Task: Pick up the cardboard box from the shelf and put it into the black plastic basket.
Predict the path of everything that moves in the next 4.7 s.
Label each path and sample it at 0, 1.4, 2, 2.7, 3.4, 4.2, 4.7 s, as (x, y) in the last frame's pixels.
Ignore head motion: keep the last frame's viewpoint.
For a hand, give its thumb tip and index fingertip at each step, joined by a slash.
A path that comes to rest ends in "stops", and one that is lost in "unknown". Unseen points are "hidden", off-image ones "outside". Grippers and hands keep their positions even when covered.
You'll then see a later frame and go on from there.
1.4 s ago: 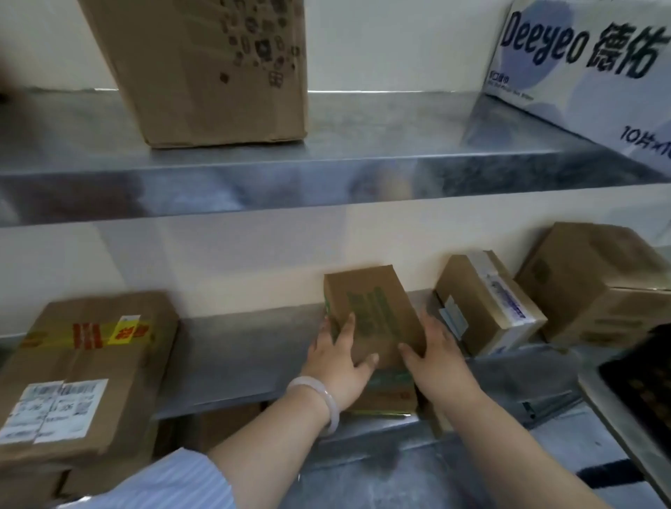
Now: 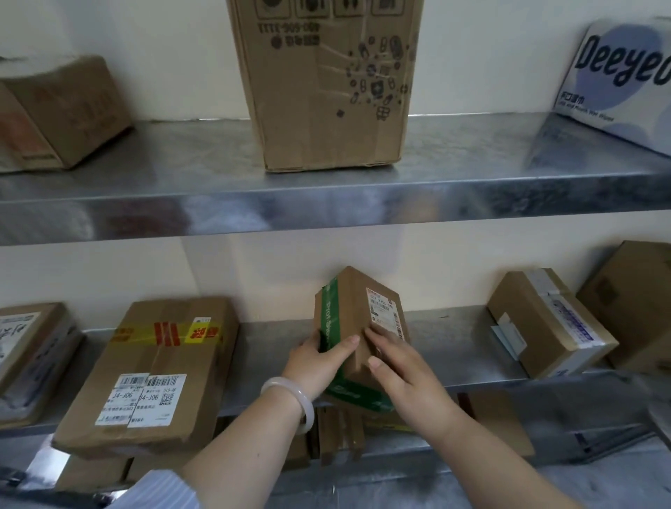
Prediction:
cardboard box with green tape: (362, 336) (396, 336) stops
small cardboard box with blue note: (550, 322) (569, 319) (545, 308) (536, 295) (540, 297) outside hidden
left hand: (358, 332)/(342, 332) (577, 336)/(546, 296) (562, 314)/(520, 303) (521, 312)/(492, 281) (564, 323)/(501, 283) outside unknown
right hand: (367, 353)/(366, 322) (598, 322)/(612, 290) (578, 316)/(554, 299) (580, 311)/(568, 288) (580, 324)/(594, 285) outside unknown

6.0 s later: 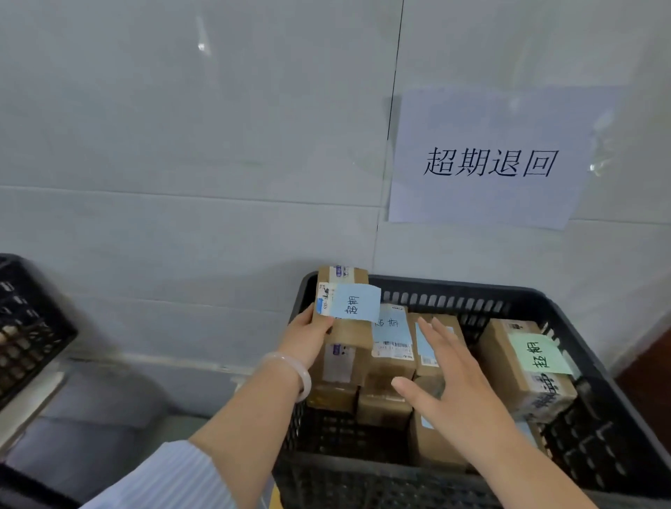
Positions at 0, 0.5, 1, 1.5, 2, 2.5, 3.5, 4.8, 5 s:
left hand: (334, 311)/(337, 298) (352, 333)/(349, 299) (334, 364)/(327, 311) outside unknown
right hand: (395, 377)/(424, 311) (372, 379)/(398, 315) (349, 419)/(363, 330) outside unknown

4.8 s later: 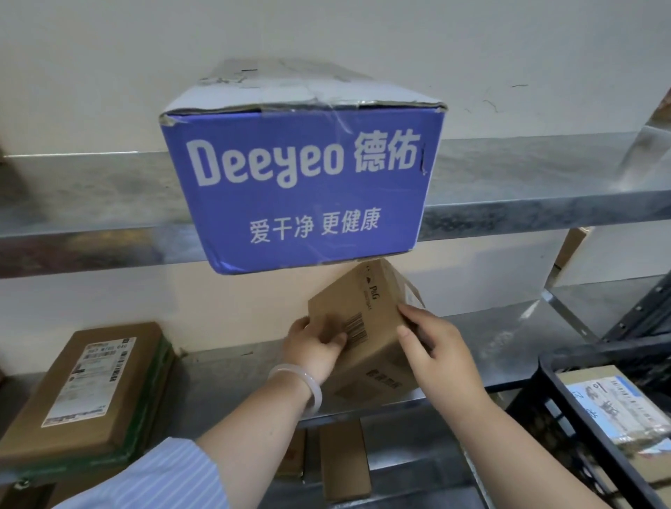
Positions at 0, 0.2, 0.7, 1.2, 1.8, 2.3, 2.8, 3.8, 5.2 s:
printed P&G cardboard box: (365, 334) (355, 335) (384, 337) (375, 346) outside hidden hidden hidden hidden
left hand: (346, 328)/(330, 315) (359, 306)/(344, 301) (376, 334)/(350, 297) (345, 351)/(323, 302) outside outside outside outside outside
right hand: (399, 324)/(395, 303) (387, 331)/(380, 307) (401, 338)/(411, 304) (370, 360)/(384, 302) outside outside outside outside outside

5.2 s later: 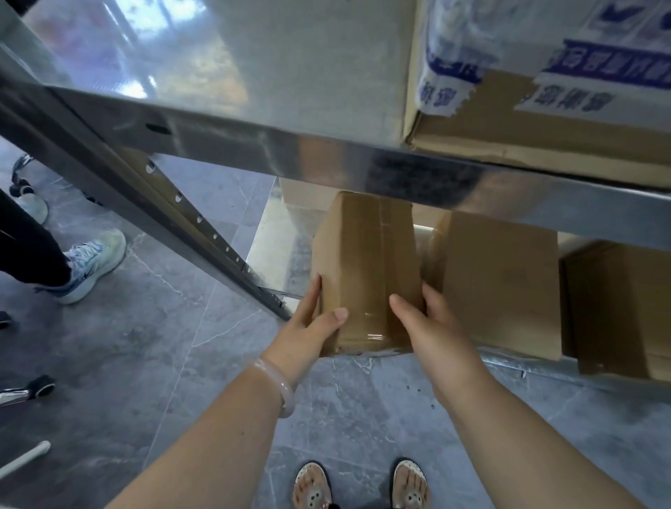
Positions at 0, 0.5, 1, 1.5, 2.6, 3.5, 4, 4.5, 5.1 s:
cardboard box with green note: (367, 273) (350, 266) (344, 300) outside hidden hidden hidden hidden hidden
left hand: (348, 307)/(325, 270) (355, 300)/(299, 260) (290, 331)/(272, 289) unknown
right hand: (390, 291)/(395, 271) (358, 312)/(356, 276) (380, 319)/(416, 250) outside unknown

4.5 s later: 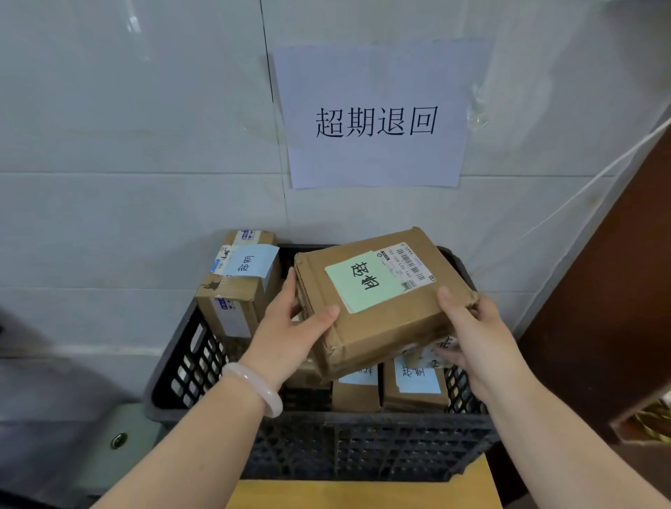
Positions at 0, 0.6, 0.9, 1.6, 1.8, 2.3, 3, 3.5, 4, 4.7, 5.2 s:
cardboard box with green note: (382, 300) (375, 349) (370, 359) (366, 369) (360, 373) (361, 394) hidden hidden hidden hidden hidden
left hand: (342, 304)/(300, 259) (319, 340)/(321, 302) (335, 360)/(314, 323) (333, 371)/(306, 315) (365, 375)/(353, 309) outside unknown
right hand: (440, 288)/(455, 287) (418, 348)/(432, 315) (409, 373)/(426, 321) (398, 376)/(417, 316) (408, 378)/(433, 316) outside unknown

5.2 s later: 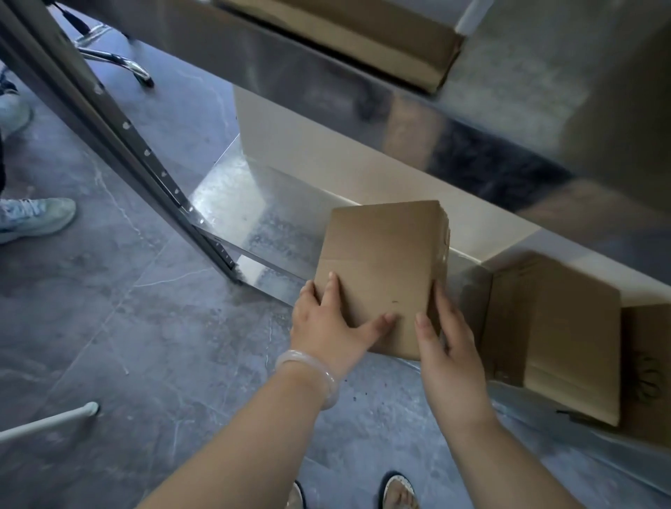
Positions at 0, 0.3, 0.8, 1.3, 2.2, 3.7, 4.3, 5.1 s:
plain cardboard box with white label: (382, 275) (369, 262) (366, 255) (368, 268) (386, 287) stops
cardboard box with green note: (556, 336) (556, 336) (556, 336) (556, 336) (556, 336) (556, 349) (563, 347) outside
left hand: (392, 312)/(331, 269) (395, 301)/(348, 248) (367, 294)/(323, 257) (340, 290)/(319, 258) (499, 365)/(482, 295) (594, 379)/(536, 325) (591, 402)/(542, 338) outside
right hand: (419, 312)/(435, 279) (413, 306)/(422, 266) (373, 327)/(387, 279) (400, 318)/(417, 283) (546, 420)/(581, 371) (621, 413)/(636, 383) (611, 421)/(601, 381) outside

